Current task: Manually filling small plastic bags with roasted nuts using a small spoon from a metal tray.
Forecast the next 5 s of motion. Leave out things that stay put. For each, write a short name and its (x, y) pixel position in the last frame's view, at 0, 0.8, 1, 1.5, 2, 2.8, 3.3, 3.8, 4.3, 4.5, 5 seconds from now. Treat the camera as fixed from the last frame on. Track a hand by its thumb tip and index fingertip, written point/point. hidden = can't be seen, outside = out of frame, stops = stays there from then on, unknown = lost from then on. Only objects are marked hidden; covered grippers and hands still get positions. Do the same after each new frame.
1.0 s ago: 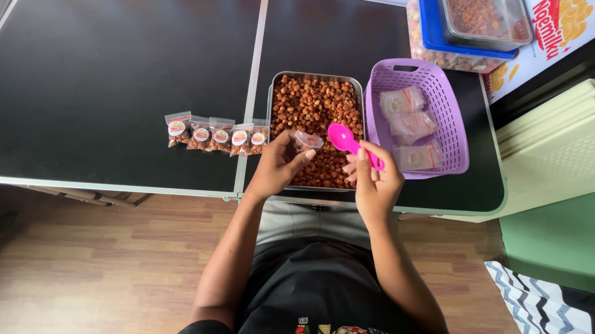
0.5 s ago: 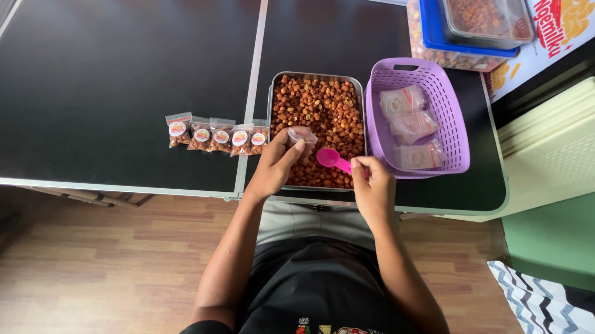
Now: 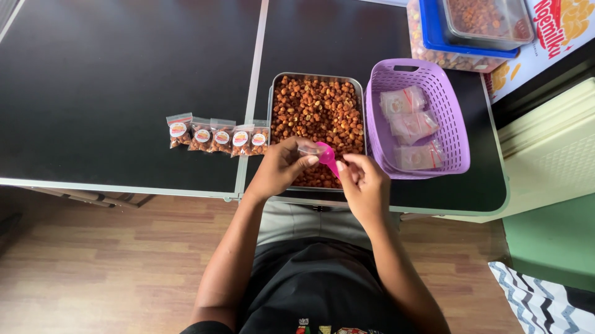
small clear zip bag of nuts: (309, 154) (315, 161) (315, 159) (314, 169) (311, 176) stops
left hand: (319, 159)/(321, 148) (317, 160)/(326, 158) (315, 155)/(325, 156) (325, 173)/(330, 161) (322, 181)/(318, 170) (322, 173)/(316, 171) (321, 161)/(323, 163) (318, 168)/(324, 162) (324, 174)/(329, 165) (319, 173)/(325, 165) (319, 170)/(322, 165)
right hand: (340, 166)/(344, 160) (324, 160)/(326, 155) (322, 163)/(326, 159) (321, 169)/(324, 164) (320, 173)/(322, 168) (320, 172)/(322, 167) (320, 170)/(323, 165) (320, 171)/(322, 166) stops

